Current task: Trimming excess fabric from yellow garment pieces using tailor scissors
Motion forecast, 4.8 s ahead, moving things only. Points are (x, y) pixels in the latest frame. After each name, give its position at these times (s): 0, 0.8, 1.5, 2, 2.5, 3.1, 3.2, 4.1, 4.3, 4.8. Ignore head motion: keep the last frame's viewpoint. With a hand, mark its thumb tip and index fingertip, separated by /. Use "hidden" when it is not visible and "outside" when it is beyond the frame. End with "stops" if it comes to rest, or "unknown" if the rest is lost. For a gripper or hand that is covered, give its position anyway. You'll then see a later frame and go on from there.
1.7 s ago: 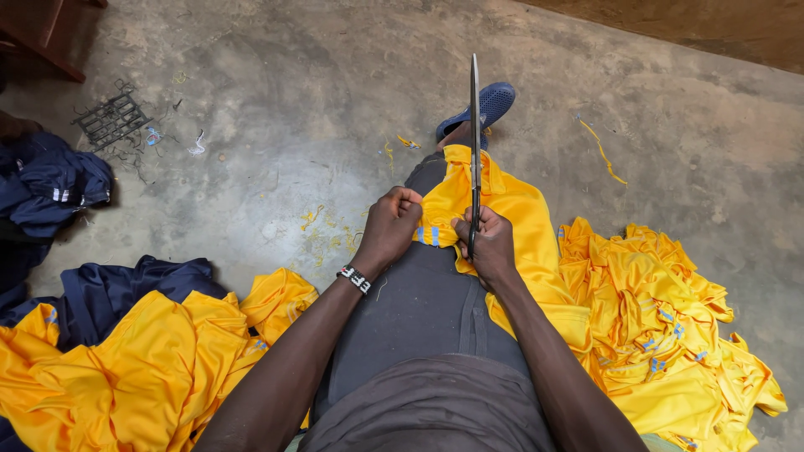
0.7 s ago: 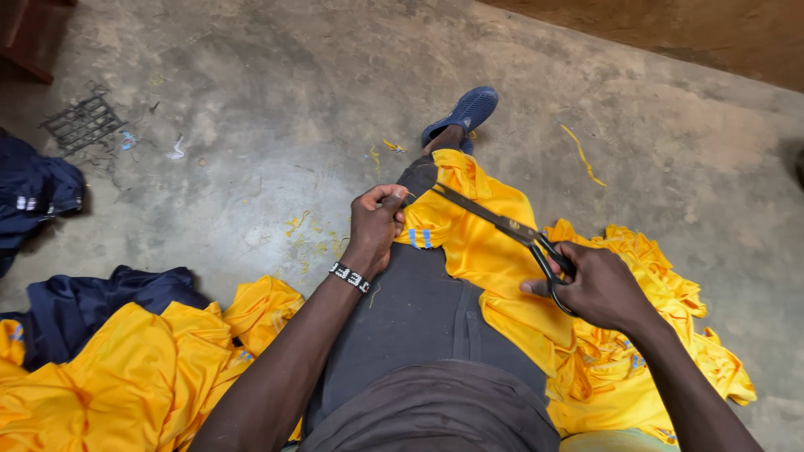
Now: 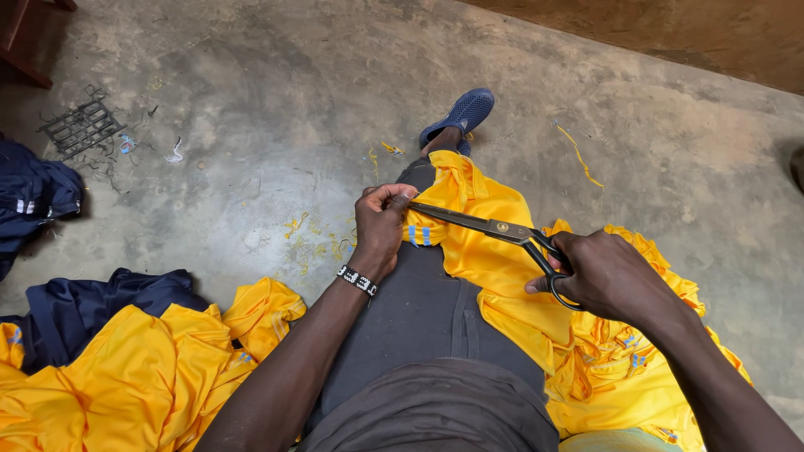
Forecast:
large black-handled tailor scissors: (502, 230) (447, 161) (466, 187) (469, 210) (490, 246) (487, 245) (485, 244) (488, 245) (496, 250) (488, 253)
yellow shirt with blue-striped cuffs: (492, 251) (497, 236) (492, 216) (487, 213) (494, 222) stops
left hand: (410, 189)/(414, 189) (377, 201)/(373, 197) (403, 202)/(399, 192) (412, 224)/(392, 184) (444, 221)/(430, 177) (455, 228)/(438, 180) (455, 228)/(436, 178) (452, 224)/(431, 168) (442, 202)/(436, 173) (453, 231)/(437, 186)
right hand: (533, 290)/(572, 274) (436, 212)/(449, 212) (460, 254)/(472, 247) (473, 272)/(482, 264) (489, 312)/(530, 300) (484, 313)/(521, 300) (480, 314)/(519, 295) (484, 308)/(534, 298) (493, 315)/(545, 308) (481, 320)/(536, 306)

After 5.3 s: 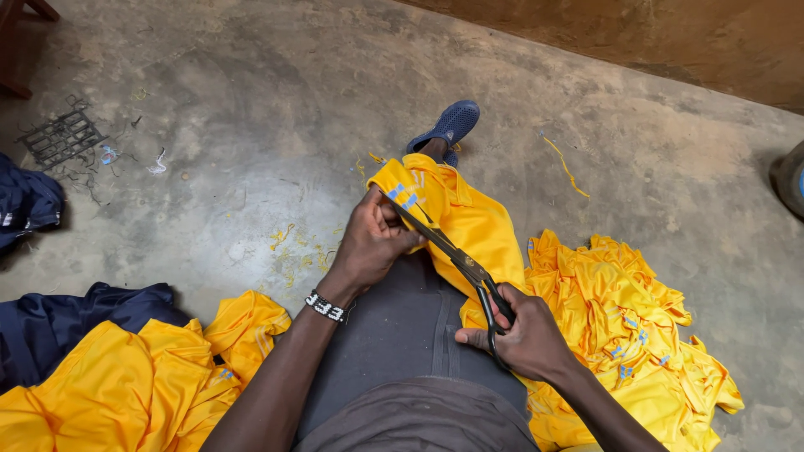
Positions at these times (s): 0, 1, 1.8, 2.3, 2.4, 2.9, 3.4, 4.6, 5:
large black-handled tailor scissors: (466, 264) (468, 265) (459, 267) (452, 265) (458, 262) (523, 241) (538, 269) (506, 271) (518, 267)
yellow shirt with blue-striped cuffs: (479, 234) (479, 235) (476, 237) (475, 237) (477, 236) (462, 239) (437, 260) (439, 279) (441, 283)
left hand: (427, 234)/(412, 196) (424, 237)/(411, 194) (427, 255)/(412, 217) (418, 263)/(406, 225) (407, 259)/(391, 221) (389, 193)/(366, 174) (337, 231)/(322, 245) (415, 217)/(419, 220) (414, 214)/(412, 216)
right hand: (455, 336)/(502, 323) (461, 333)/(513, 321) (451, 340)/(499, 322) (451, 327)/(493, 322) (462, 321)/(491, 316) (512, 295)/(521, 296) (525, 329)/(536, 323) (500, 329)/(528, 335) (519, 329)/(559, 319)

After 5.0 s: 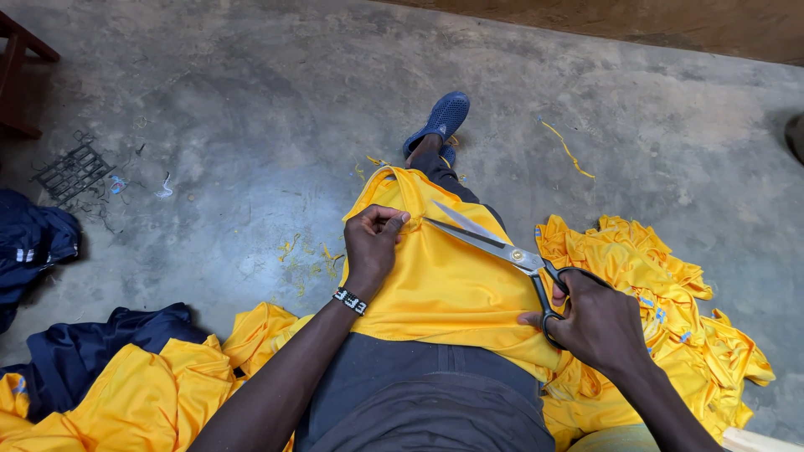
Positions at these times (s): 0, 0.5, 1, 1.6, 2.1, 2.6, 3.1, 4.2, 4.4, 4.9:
large black-handled tailor scissors: (516, 256) (482, 240) (496, 214) (534, 238) (475, 138) (491, 203) (463, 199) (464, 206) (502, 244) (502, 263)
left hand: (407, 213)/(405, 215) (417, 222)/(414, 222) (316, 217)/(274, 212) (371, 214)/(376, 174) (411, 274)/(424, 207) (346, 234)/(350, 238) (412, 249)/(429, 240) (400, 240)/(404, 242) (396, 239)/(404, 242) (403, 238)/(411, 241)
right hand: (522, 318)/(562, 305) (519, 279)/(536, 270) (504, 265)/(522, 263) (540, 294)/(546, 295) (473, 198)/(478, 191) (480, 255)/(491, 245) (438, 254)/(454, 242) (468, 268)/(480, 261) (516, 302)/(540, 294) (532, 323)/(574, 304)

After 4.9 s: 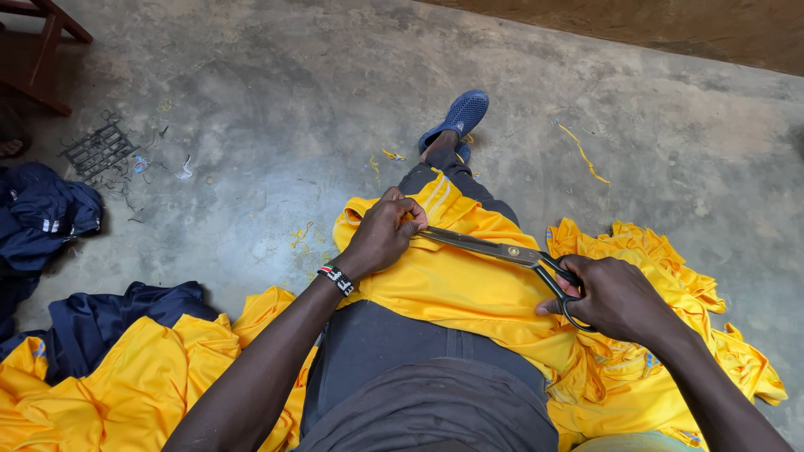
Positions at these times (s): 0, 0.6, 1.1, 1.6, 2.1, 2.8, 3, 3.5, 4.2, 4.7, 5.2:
large black-handled tailor scissors: (513, 252) (532, 235) (529, 202) (676, 211) (503, 194) (635, 209) (536, 225) (494, 215) (488, 210) (465, 217) (487, 222)
yellow shirt with blue-striped cuffs: (455, 279) (452, 270) (455, 268) (495, 228) (444, 241) (536, 239) (488, 235) (469, 233) (469, 230) (457, 233) (468, 241)
left hand: (416, 222)/(424, 226) (353, 178)/(359, 176) (455, 186)/(441, 184) (453, 178)/(458, 134) (351, 236)/(359, 235) (450, 170)/(460, 164) (390, 200)/(395, 197) (387, 213)/(385, 216) (395, 192)/(408, 173) (378, 208)/(378, 195) (398, 233)/(401, 221)
right hand: (539, 312)/(583, 295) (544, 290)/(581, 284) (518, 249)/(540, 254) (611, 276)/(646, 269) (489, 255)/(516, 244) (593, 267)/(622, 268) (517, 283)/(538, 279) (482, 268)/(499, 272) (476, 262)/(494, 268) (469, 266)/(489, 269) (507, 275)/(529, 266)

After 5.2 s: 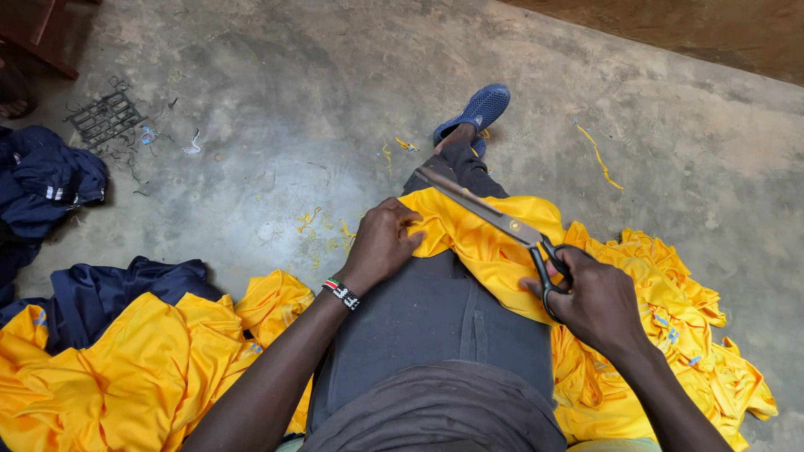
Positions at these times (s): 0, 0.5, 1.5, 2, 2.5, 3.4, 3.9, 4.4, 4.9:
large black-handled tailor scissors: (513, 227) (519, 261) (510, 268) (521, 257) (499, 249) (494, 242) (508, 239) (519, 242) (498, 243)
yellow shirt with blue-striped cuffs: (487, 244) (496, 236) (497, 239) (494, 256) (492, 262) (495, 259) (489, 249) stops
left hand: (417, 231)/(421, 218) (399, 235)/(421, 219) (404, 224)/(410, 231) (398, 217)/(401, 222) (401, 223)/(402, 225) (403, 216)/(404, 221) (385, 210)/(393, 189) (402, 212)/(407, 214) (386, 209)/(392, 213)
right hand: (529, 284)/(552, 276) (541, 316)/(578, 313) (532, 324)/(559, 317) (536, 319)/(582, 313) (529, 305)/(568, 280) (564, 289)/(567, 275) (521, 299)/(567, 294) (534, 298)/(577, 296) (526, 295)/(561, 273)

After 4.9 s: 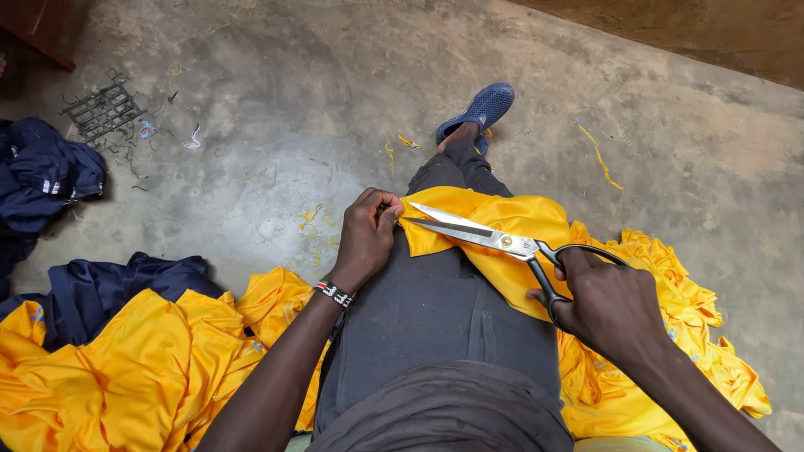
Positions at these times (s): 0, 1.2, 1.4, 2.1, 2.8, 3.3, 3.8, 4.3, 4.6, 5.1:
large black-handled tailor scissors: (506, 242) (515, 232) (507, 237) (462, 189) (483, 149) (492, 140) (498, 146) (490, 157) (482, 162) (468, 173)
yellow shirt with blue-striped cuffs: (502, 251) (500, 249) (499, 252) (491, 229) (531, 227) (530, 224) (537, 222) (540, 232) (536, 238) (532, 234)
left hand: (394, 207)/(400, 210) (407, 211)/(412, 208) (390, 203)/(392, 205) (414, 235)/(404, 240) (433, 213)/(443, 164) (438, 194)/(443, 180) (380, 172)/(368, 141) (445, 229)/(442, 212) (436, 220)/(437, 216) (419, 197)/(424, 201)
right hand: (534, 294)/(569, 272) (538, 288)/(574, 280) (532, 292)/(569, 276) (462, 259)/(491, 253) (461, 208)/(471, 213) (462, 193)/(472, 199) (467, 193)/(478, 201) (456, 204)/(472, 206) (453, 217)/(468, 214) (464, 231)/(478, 226)

